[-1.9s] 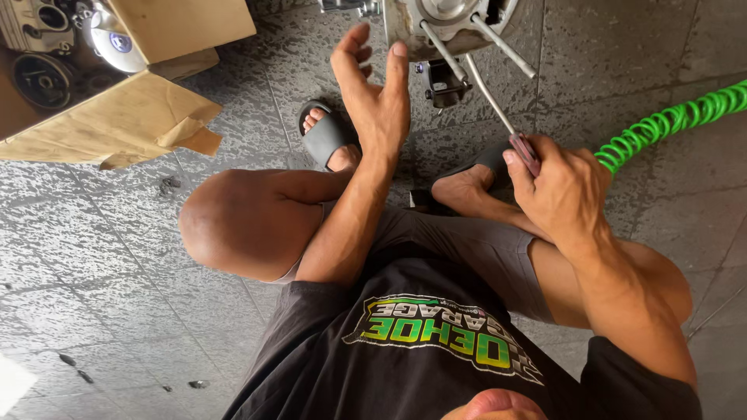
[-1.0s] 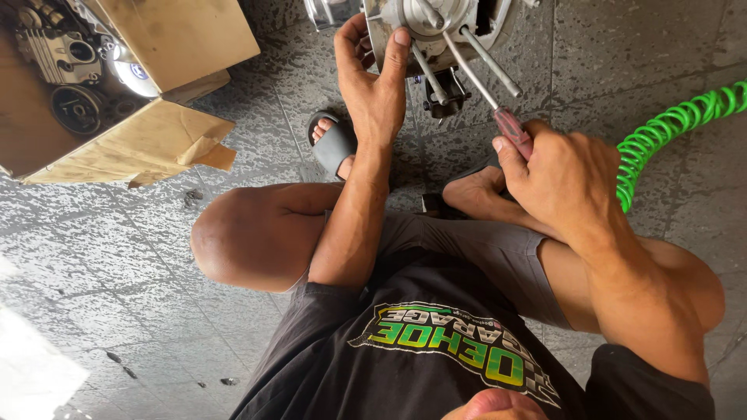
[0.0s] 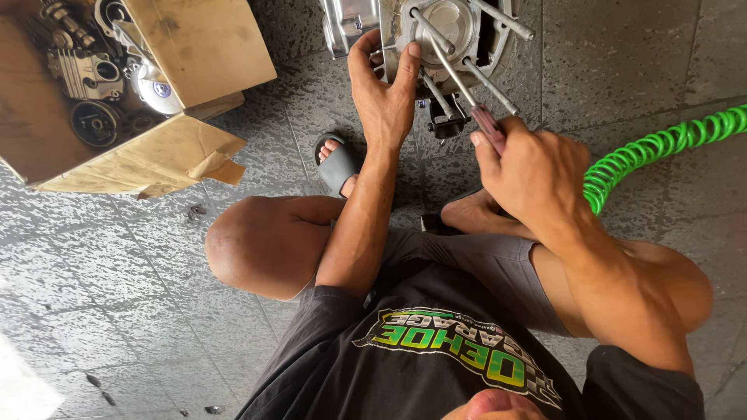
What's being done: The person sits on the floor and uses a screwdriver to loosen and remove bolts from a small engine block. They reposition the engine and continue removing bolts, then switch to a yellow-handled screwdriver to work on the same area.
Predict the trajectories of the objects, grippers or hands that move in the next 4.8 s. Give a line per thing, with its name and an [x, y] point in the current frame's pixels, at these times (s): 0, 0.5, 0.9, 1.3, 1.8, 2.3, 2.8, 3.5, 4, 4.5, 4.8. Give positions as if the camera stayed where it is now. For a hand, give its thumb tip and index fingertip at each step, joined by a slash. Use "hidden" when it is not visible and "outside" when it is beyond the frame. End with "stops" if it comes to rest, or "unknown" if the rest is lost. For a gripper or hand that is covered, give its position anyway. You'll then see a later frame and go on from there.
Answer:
red air blow gun with green coiled hose: [488, 127] [577, 89] [554, 61] [541, 73] [564, 80] [543, 73] [554, 77] [574, 97] [566, 76] [531, 79] [578, 75]
left hand: [415, 50]/[379, 32] [424, 41]/[387, 24] [423, 44]/[387, 21] [422, 49]/[386, 25] [421, 52]/[389, 33] [415, 57]/[394, 51] [416, 55]/[396, 54] [420, 53]/[406, 56] [416, 59]/[398, 49] [411, 58]/[386, 52] [401, 55]/[396, 70]
right hand: [475, 137]/[500, 143] [552, 110]/[592, 103] [539, 85]/[576, 80] [530, 93]/[564, 86] [550, 99]/[586, 93] [542, 95]/[570, 88] [548, 99]/[580, 96] [565, 125]/[594, 111] [552, 112]/[568, 69] [522, 110]/[538, 73] [563, 98]/[588, 71]

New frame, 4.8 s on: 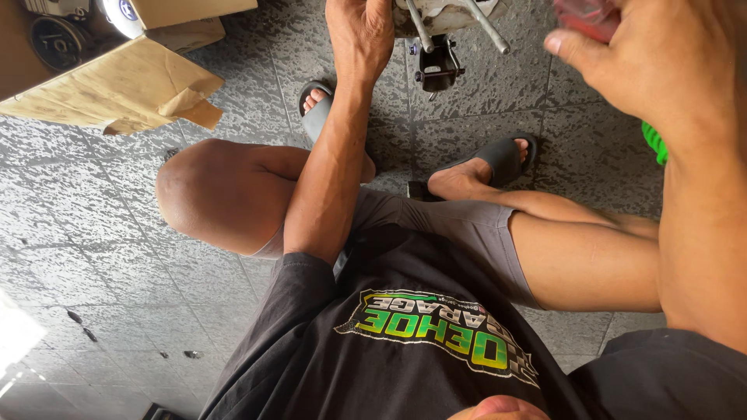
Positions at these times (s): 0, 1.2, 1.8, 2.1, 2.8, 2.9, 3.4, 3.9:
red air blow gun with green coiled hose: [585, 16] [577, 43] [616, 49] [630, 57] [622, 61] [624, 67] [582, 167] [497, 202]
left hand: outside outside/[380, 11] outside/[381, 12] outside/[377, 18] outside/[381, 15] outside/[383, 17] [382, 79]/[381, 62] [494, 214]/[501, 185]
right hand: [564, 44]/[598, 11] [553, 74]/[593, 60] [578, 76]/[610, 50] [589, 81]/[614, 66] [584, 82]/[614, 72] [587, 89]/[620, 77] [567, 183]/[599, 181] [514, 211]/[532, 201]

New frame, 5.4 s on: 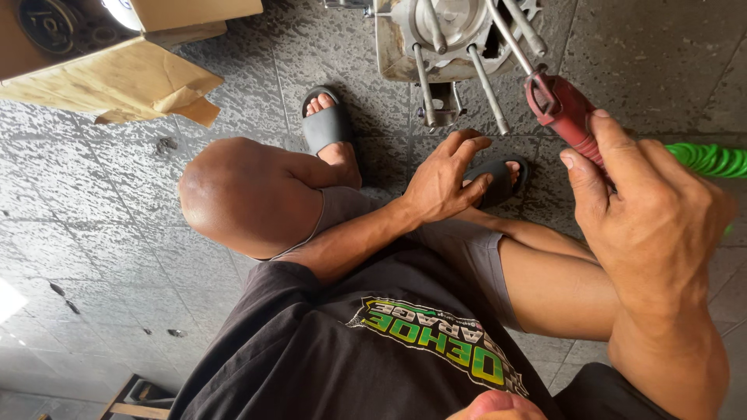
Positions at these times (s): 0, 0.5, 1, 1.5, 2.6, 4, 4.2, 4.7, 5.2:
red air blow gun with green coiled hose: [563, 111] [545, 112] [552, 121] [559, 185] [569, 155] [500, 145] [526, 148] [524, 145] [498, 131]
left hand: [485, 180]/[487, 140] [485, 181]/[486, 141] [483, 179]/[485, 146] [470, 170]/[476, 148] [438, 145]/[436, 122] [448, 87]/[420, 29] [446, 87]/[423, 34] [443, 90]/[419, 36] [434, 92]/[414, 39]
right hand: [566, 156]/[600, 115] [551, 153]/[585, 114] [553, 158]/[573, 116] [565, 206]/[574, 204] [554, 168]/[587, 191] [496, 161]/[527, 170] [518, 171]/[553, 184] [512, 161]/[547, 175] [492, 147]/[531, 167]

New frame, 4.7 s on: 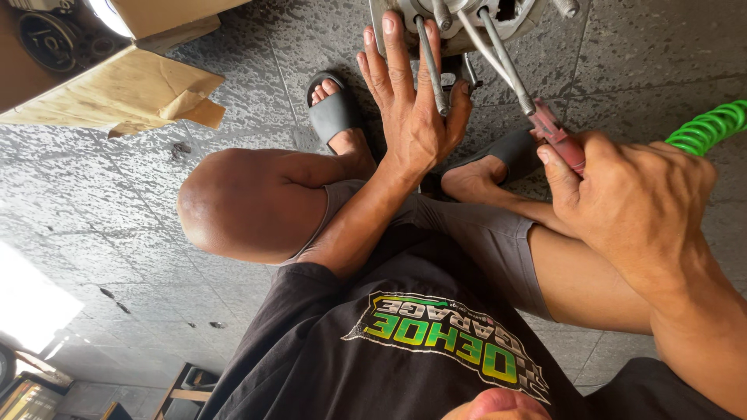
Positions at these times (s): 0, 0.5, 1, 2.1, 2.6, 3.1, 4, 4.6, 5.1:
red air blow gun with green coiled hose: [557, 135] [527, 125] [536, 130] [555, 156] [558, 167] [542, 170] [558, 161] [557, 168] [559, 172]
left hand: [460, 80]/[428, 28] [450, 84]/[422, 31] [453, 81]/[432, 31] [468, 86]/[456, 19] [460, 108]/[450, 69] [493, 136]/[472, 138] [493, 163]/[478, 152] [495, 169]/[481, 156] [495, 172]/[474, 164]
right hand: [544, 155]/[586, 167] [520, 143]/[568, 161] [531, 151]/[572, 163] [552, 186]/[582, 176] [543, 196]/[587, 189] [533, 202]/[571, 201] [556, 190]/[581, 172] [559, 191]/[576, 165] [561, 192]/[573, 149]

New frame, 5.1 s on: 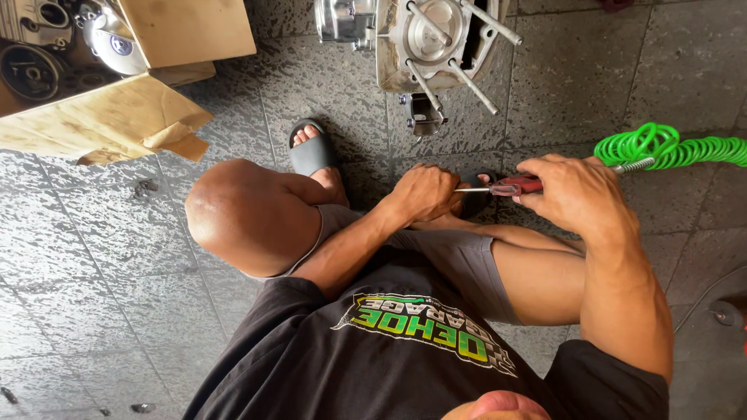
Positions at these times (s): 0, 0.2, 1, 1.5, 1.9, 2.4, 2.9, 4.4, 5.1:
red air blow gun with green coiled hose: [515, 187] [512, 187] [506, 189] [503, 187] [503, 187] [489, 184] [472, 160] [495, 162] [529, 125]
left hand: [464, 192]/[445, 187] [463, 193]/[448, 188] [463, 193]/[447, 191] [460, 194]/[445, 192] [459, 193]/[446, 191] [460, 195]/[442, 187] [443, 185]/[424, 183] [459, 176]/[451, 168] [449, 196]/[433, 182]
right hand: [519, 199]/[523, 167] [520, 199]/[524, 170] [513, 203]/[521, 178] [513, 200]/[517, 182] [512, 200]/[517, 178] [498, 198]/[503, 184] [533, 103]/[548, 115] [507, 167]/[510, 156] [532, 124]/[539, 132]

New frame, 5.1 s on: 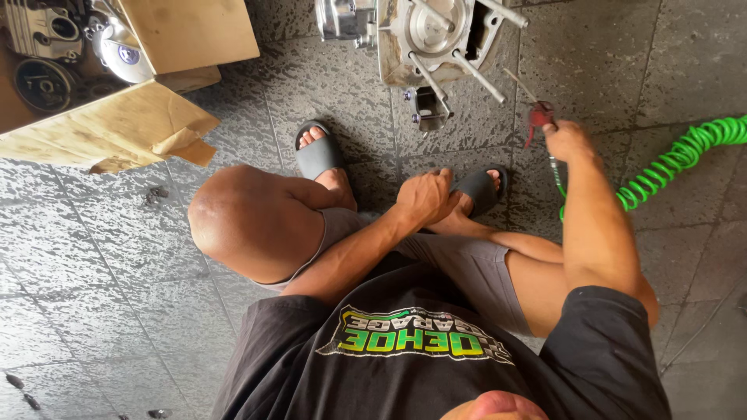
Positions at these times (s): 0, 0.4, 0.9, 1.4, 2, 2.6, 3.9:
red air blow gun with green coiled hose: [540, 118] [659, 30] [571, 103] [563, 80] [551, 84] [538, 100] [531, 73]
left hand: [459, 193]/[442, 179] [469, 198]/[452, 185] [472, 197]/[456, 178] [468, 195]/[452, 178] [466, 193]/[451, 179] [465, 190]/[455, 172] [462, 185]/[448, 172]
right hand: [544, 116]/[551, 125] [638, 37]/[642, 26] [557, 118]/[572, 101] [554, 102]/[577, 89] [551, 110]/[575, 101] [530, 118]/[548, 108] [518, 92]/[546, 90]

